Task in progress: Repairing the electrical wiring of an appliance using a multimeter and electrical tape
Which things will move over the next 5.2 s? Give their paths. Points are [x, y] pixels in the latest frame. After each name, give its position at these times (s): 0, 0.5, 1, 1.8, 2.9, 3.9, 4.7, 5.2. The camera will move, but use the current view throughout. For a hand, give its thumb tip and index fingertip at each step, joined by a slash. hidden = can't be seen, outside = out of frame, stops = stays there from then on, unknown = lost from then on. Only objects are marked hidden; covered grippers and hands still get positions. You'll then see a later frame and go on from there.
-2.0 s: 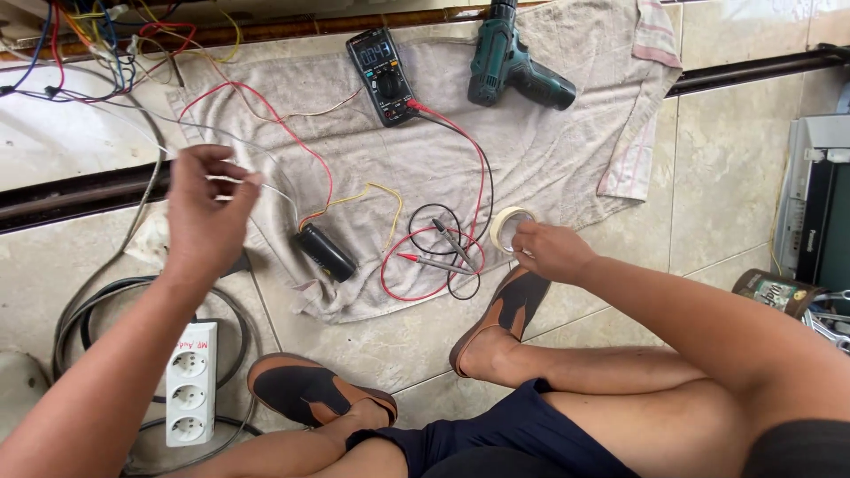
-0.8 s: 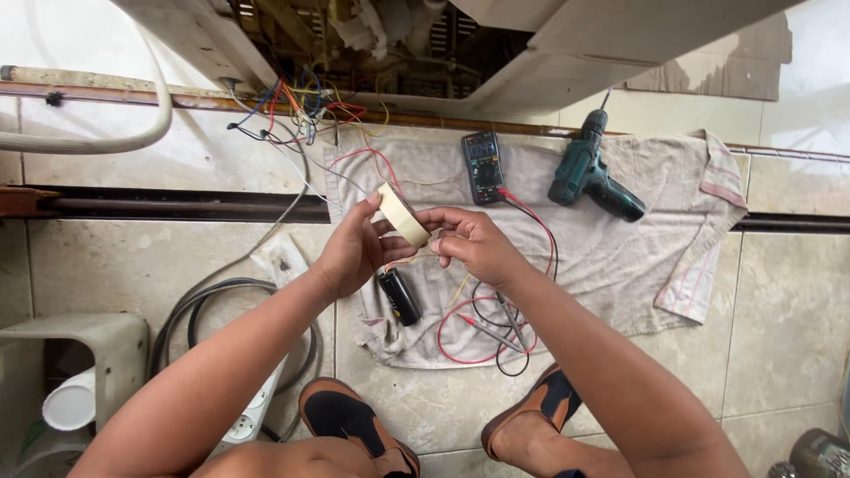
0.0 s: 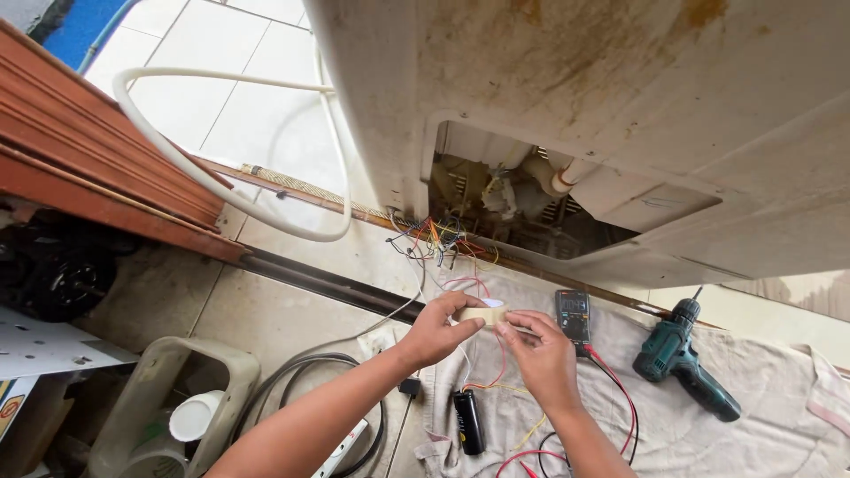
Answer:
roll of cream masking tape: [481, 313] [496, 312] [497, 311] [500, 326] [502, 385] [481, 361] [483, 349] [526, 395]
small piece of masking tape: hidden hidden hidden hidden hidden [512, 367] [589, 338] [590, 351]
left hand: [479, 324]/[486, 311] [489, 326]/[492, 309] [499, 328]/[499, 310] [497, 346]/[499, 328] [502, 417]/[504, 379] [491, 371]/[489, 367] [494, 357]/[494, 351] [548, 429]/[550, 425]
right hand: [500, 329]/[503, 320] [516, 317]/[517, 315] [519, 320]/[517, 317] [527, 321]/[525, 323] [537, 353]/[534, 356] [520, 368]/[512, 350] [594, 344]/[591, 333] [590, 357]/[594, 341]

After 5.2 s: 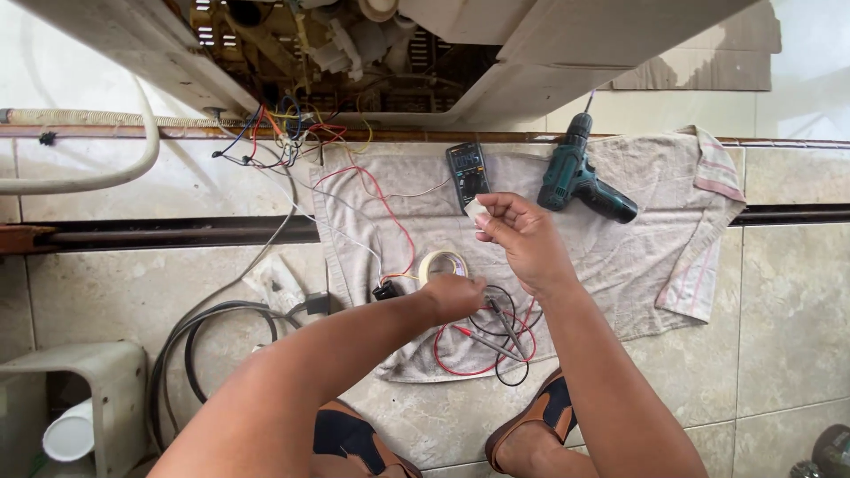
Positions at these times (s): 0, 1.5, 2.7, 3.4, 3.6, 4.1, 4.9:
roll of cream masking tape: [442, 270] [408, 282] [408, 282] [408, 282] [408, 282] [425, 278] [443, 276]
small piece of masking tape: [477, 210] [322, 161] [326, 169] [327, 165] [322, 164] [296, 163] [296, 163]
thin grey appliance wire: [335, 200] [335, 160] [334, 170] [333, 169] [324, 173] [334, 196] [334, 196]
left hand: [471, 292]/[472, 287] [331, 163]/[325, 157] [328, 172]/[328, 168] [323, 174]/[325, 172] [321, 175]/[321, 164] [295, 186]/[255, 140] [451, 320]/[451, 290]
right hand: [477, 217]/[479, 197] [343, 168]/[342, 145] [335, 172]/[374, 150] [335, 172]/[360, 141] [376, 173]/[396, 143] [468, 290]/[447, 274] [469, 294]/[466, 281]

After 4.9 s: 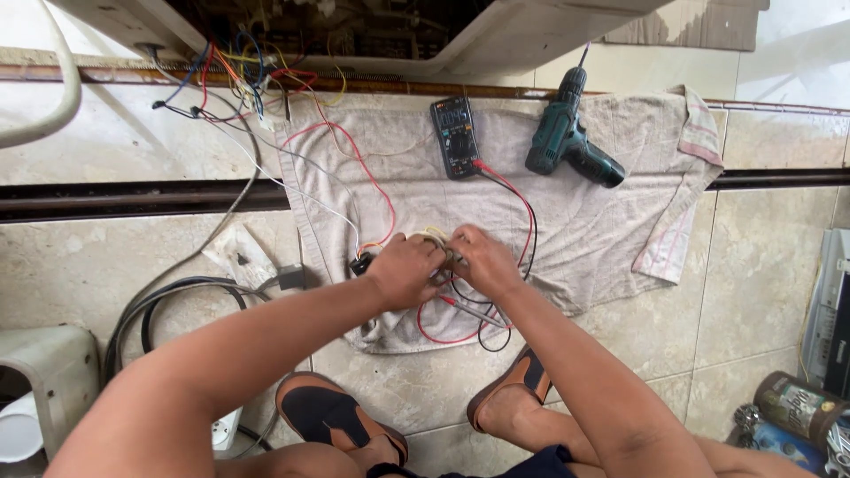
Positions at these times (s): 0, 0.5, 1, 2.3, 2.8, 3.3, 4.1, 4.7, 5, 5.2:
roll of cream masking tape: [432, 248] [417, 234] [396, 238] [473, 224] [464, 233] stops
small piece of masking tape: hidden hidden [416, 240] [502, 168] [535, 138] [456, 118] [442, 124] [437, 149] [421, 157] [405, 156]
thin off-white appliance wire: [392, 153] [392, 153] [392, 153] [392, 153] [394, 155] [412, 153] [398, 157] [403, 159] [398, 154] [392, 161]
left hand: [436, 291]/[436, 261] [422, 263]/[429, 224] [401, 245]/[399, 231] [469, 251]/[498, 244] [435, 171]/[435, 144] [412, 160]/[414, 155] [404, 162]/[401, 137] [397, 162]/[401, 149] [396, 166]/[389, 150] [397, 168]/[391, 152]
right hand: [453, 264]/[451, 251] [444, 247]/[451, 248] [431, 245]/[440, 228] [502, 174]/[502, 156] [507, 164]/[534, 131] [427, 160]/[458, 111] [405, 156]/[443, 110] [456, 142]/[441, 132] [419, 155]/[422, 144] [402, 156]/[407, 139]

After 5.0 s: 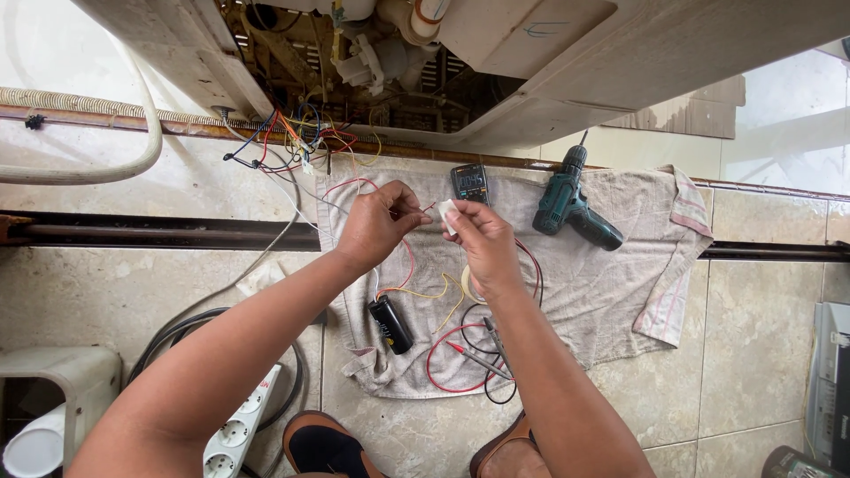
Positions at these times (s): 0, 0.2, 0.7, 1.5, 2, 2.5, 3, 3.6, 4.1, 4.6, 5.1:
small piece of masking tape: [448, 214] [435, 212] [429, 209] [428, 205] [424, 206] [421, 213] [451, 212] [439, 208] [485, 151] [446, 152] [430, 168]
thin off-white appliance wire: [425, 210] [420, 216] [417, 216] [415, 212] [411, 212] [411, 215] [418, 223] [399, 216] [437, 176] [409, 199] [402, 199]
thin grey appliance wire: [338, 207] [338, 207] [338, 207] [338, 207] [338, 207] [338, 207] [338, 207] [338, 207] [338, 207] [338, 207] [321, 216]
white capacitor lead wire: [369, 257] [369, 257] [369, 257] [369, 257] [369, 257] [369, 257] [351, 248] [333, 239] [326, 234] [321, 239] [315, 245]
left hand: [425, 220]/[420, 206] [425, 222]/[422, 208] [429, 224]/[425, 202] [420, 211]/[417, 200] [418, 212]/[410, 203] [416, 214]/[411, 203] [409, 241]/[406, 216] [290, 202]/[278, 192] [293, 207]/[284, 199] [277, 171]/[261, 152] [242, 183]/[242, 174]
right hand: [447, 212]/[450, 203] [433, 212]/[437, 198] [431, 211]/[434, 198] [429, 210]/[453, 191] [426, 212]/[423, 194] [426, 213]/[425, 210] [452, 222]/[447, 204] [420, 214]/[416, 228] [460, 174]/[462, 178] [443, 183]/[443, 184] [428, 177]/[420, 175]

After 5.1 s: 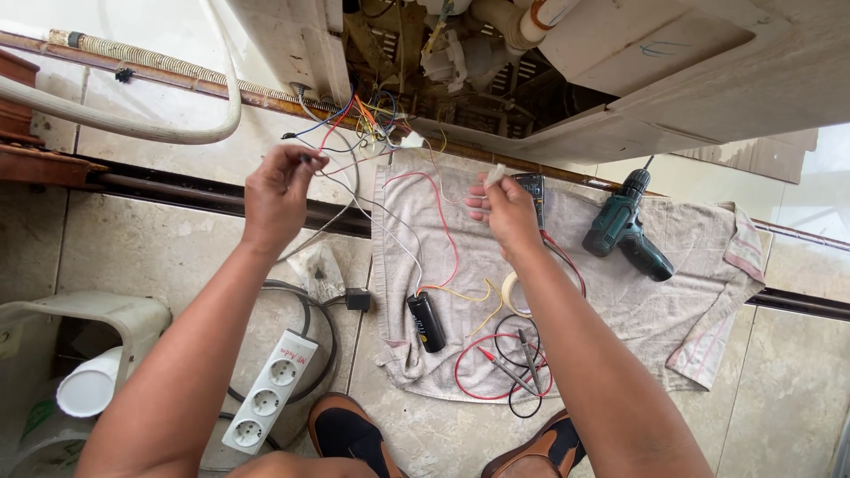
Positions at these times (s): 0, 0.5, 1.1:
small piece of masking tape: [495, 174] [515, 187] [515, 187]
thin grey appliance wire: [379, 206] [394, 214] [399, 230]
white capacitor lead wire: [384, 236] [391, 237] [401, 238]
left hand: [314, 165]/[316, 156] [351, 185]/[340, 161] [339, 185]/[339, 167]
right hand: [489, 182]/[480, 179] [475, 227]/[488, 212] [411, 164]/[409, 162]

